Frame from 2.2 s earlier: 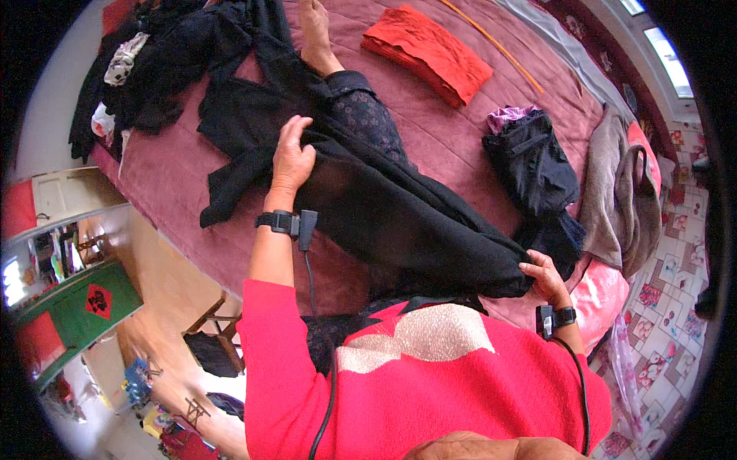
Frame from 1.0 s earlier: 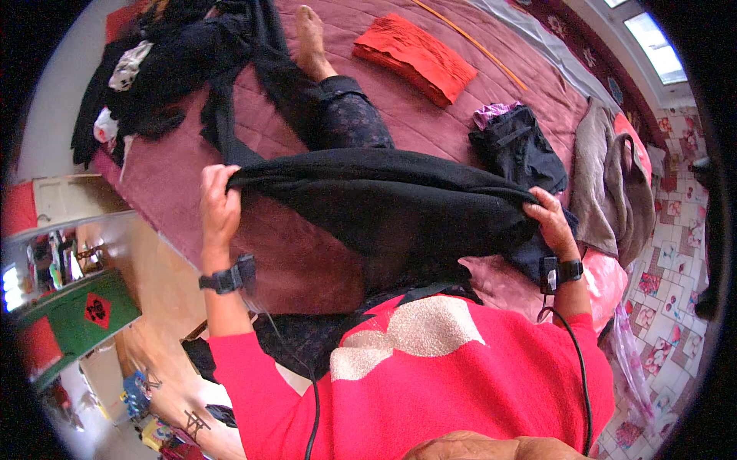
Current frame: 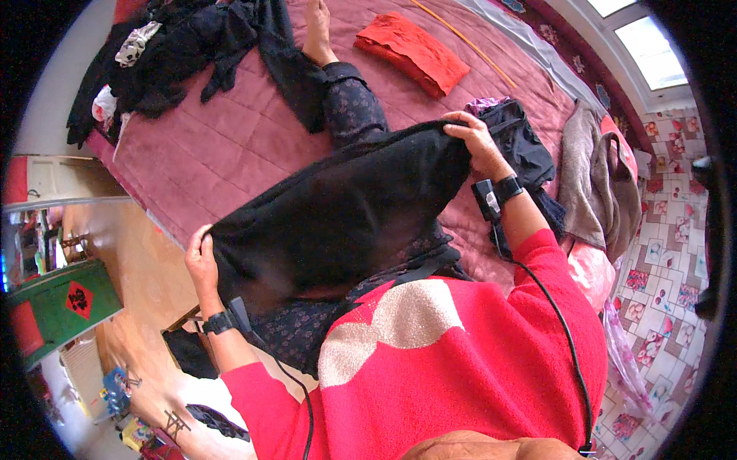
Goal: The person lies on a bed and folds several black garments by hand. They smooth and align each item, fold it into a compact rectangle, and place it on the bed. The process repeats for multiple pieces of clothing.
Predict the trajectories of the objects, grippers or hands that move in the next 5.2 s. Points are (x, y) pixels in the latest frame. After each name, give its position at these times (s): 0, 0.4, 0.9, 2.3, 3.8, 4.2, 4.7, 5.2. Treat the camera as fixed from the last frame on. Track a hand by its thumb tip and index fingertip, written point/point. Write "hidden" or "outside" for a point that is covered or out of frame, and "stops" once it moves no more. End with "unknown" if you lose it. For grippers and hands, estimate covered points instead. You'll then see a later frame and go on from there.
black trousers: (328, 213) (330, 207) (324, 204) (325, 193) (298, 222) (293, 217) (317, 207) (318, 202)
left hand: (208, 234)/(210, 225) (212, 236)/(216, 229) (190, 227)/(192, 219) (370, 197)/(342, 163) (221, 284)/(229, 272) (219, 260)/(213, 259) (298, 251)/(280, 232) (274, 216)/(254, 199)
right hand: (444, 128)/(439, 118) (456, 145)/(449, 135) (453, 138)/(448, 128) (384, 158)/(393, 138) (370, 166)/(375, 132) stops

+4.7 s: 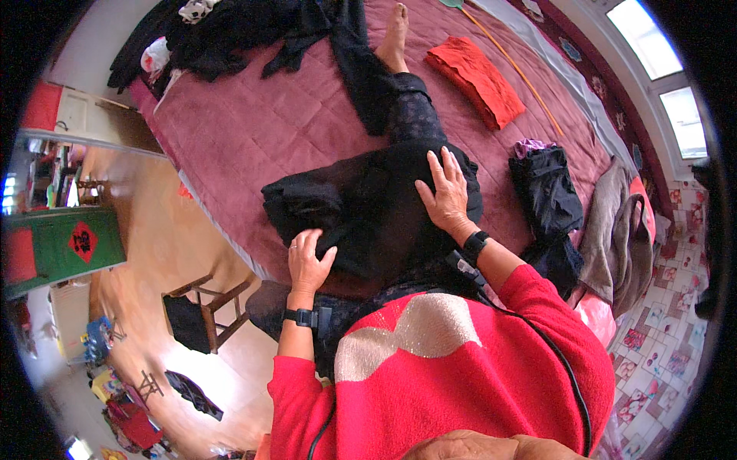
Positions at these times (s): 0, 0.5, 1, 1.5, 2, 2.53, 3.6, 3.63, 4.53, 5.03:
black trousers: (363, 209) (365, 204) (364, 212) (357, 211) (357, 212) (345, 214) (320, 222) (321, 221) (337, 213) (351, 206)
left hand: (331, 247)/(319, 225) (315, 208)/(299, 187) (280, 199)/(278, 189) (274, 200)/(266, 193) (297, 195)/(285, 196) (234, 188)/(233, 187) (222, 238)/(211, 229) (225, 228)/(216, 216) (234, 219)/(214, 216) (342, 208)/(337, 194)

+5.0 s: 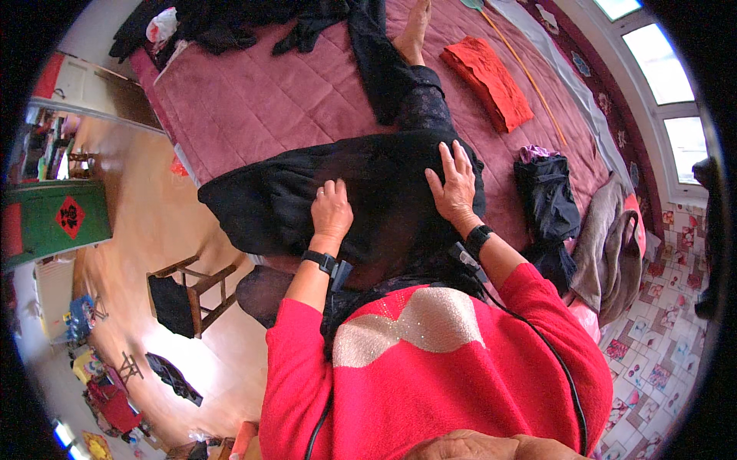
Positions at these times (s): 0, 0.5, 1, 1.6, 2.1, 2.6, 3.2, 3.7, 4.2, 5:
black trousers: (355, 193) (319, 205) (321, 204) (321, 201) (314, 210) (374, 208) (403, 193) (415, 182) (409, 186) (397, 184)
left hand: (345, 195)/(341, 180) (223, 227)/(225, 230) (232, 234)/(242, 240) (205, 237)/(211, 224) (218, 223)/(215, 212) (324, 234)/(322, 207) (354, 239)/(374, 217) (374, 227)/(385, 196) (372, 241)/(379, 226) (333, 189)/(330, 194)

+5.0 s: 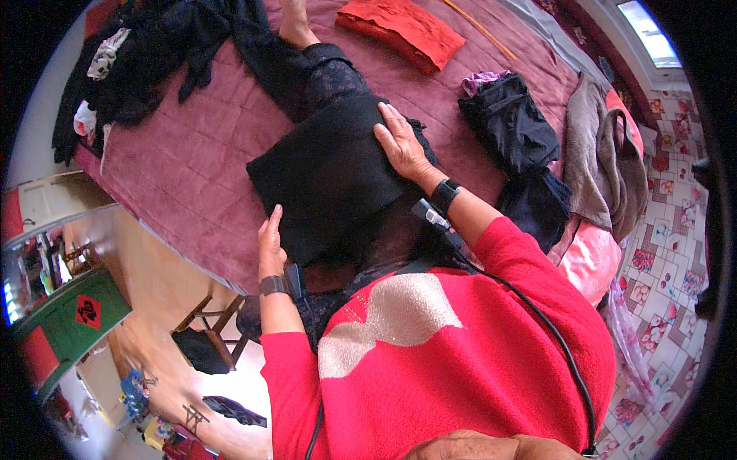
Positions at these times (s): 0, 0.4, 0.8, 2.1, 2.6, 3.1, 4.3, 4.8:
black trousers: (336, 175) (337, 176) (325, 187) (237, 197) (235, 199) stops
left hand: (279, 204)/(284, 206) (288, 212)/(288, 208) (255, 221)/(250, 208) (335, 241)/(304, 210) (322, 236)/(302, 205) (315, 214)/(299, 205) (207, 215)/(202, 212) (193, 231)/(176, 227)
right hand: (375, 127)/(383, 102) (399, 131)/(415, 123) (406, 134)/(397, 133) (320, 202)/(318, 203) (314, 208)/(321, 200) (348, 145)/(344, 121) stops

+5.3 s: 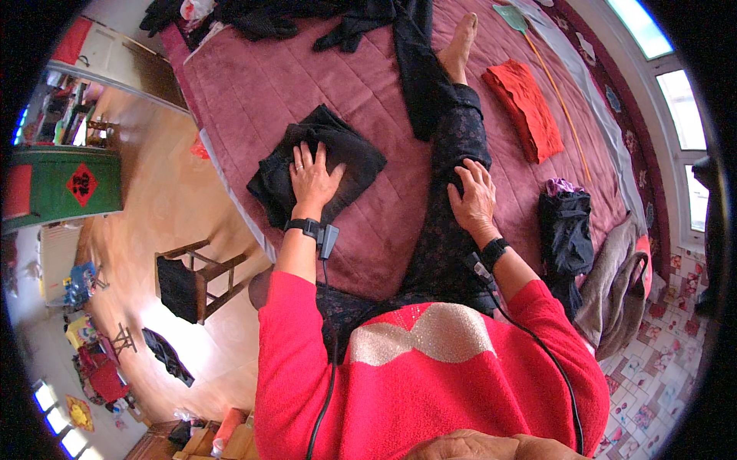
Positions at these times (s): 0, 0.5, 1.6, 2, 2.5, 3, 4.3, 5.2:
black trousers: (320, 164) (316, 167) (309, 176) (355, 217) (346, 211) stops
left hand: (343, 162)/(320, 138) (312, 182)/(287, 165) (315, 189)/(287, 171) (321, 219)/(316, 204) outside outside outside outside
right hand: (452, 186)/(459, 167) (416, 177)/(423, 154) (330, 154)/(356, 121) (384, 204)/(390, 187) (377, 202)/(398, 192) stops

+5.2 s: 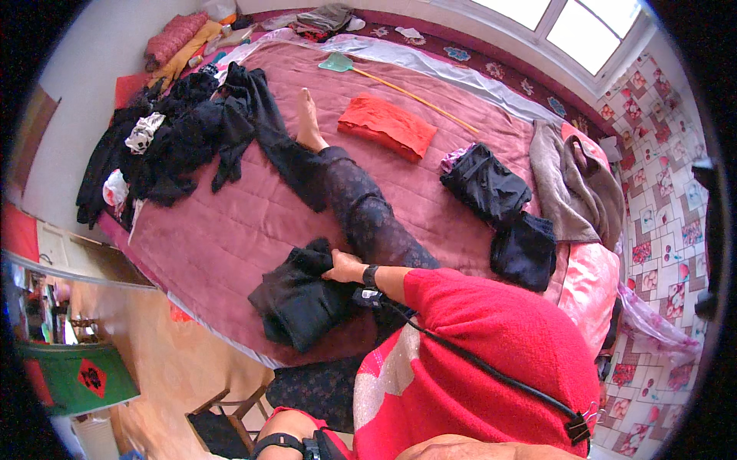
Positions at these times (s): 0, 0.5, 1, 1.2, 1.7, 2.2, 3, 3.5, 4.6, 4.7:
black trousers: (303, 297) (303, 296) (304, 297) (305, 297) (307, 298) (305, 297) (307, 303) (310, 284) (514, 255) (515, 254)
left hand: outside outside outside/(374, 452) outside/(441, 412) (225, 323)/(236, 297) (300, 303)/(290, 290) (271, 341)/(265, 338) (272, 333)/(264, 328) (279, 330)/(269, 325) (279, 331)/(269, 325)
right hand: (322, 278)/(335, 260) (321, 278)/(335, 260) (323, 277)/(334, 257) (321, 277)/(330, 257) (326, 275)/(336, 255) (325, 275)/(336, 257) (319, 285)/(320, 283) (324, 261)/(312, 255) (539, 263)/(540, 260) (542, 262)/(542, 258)

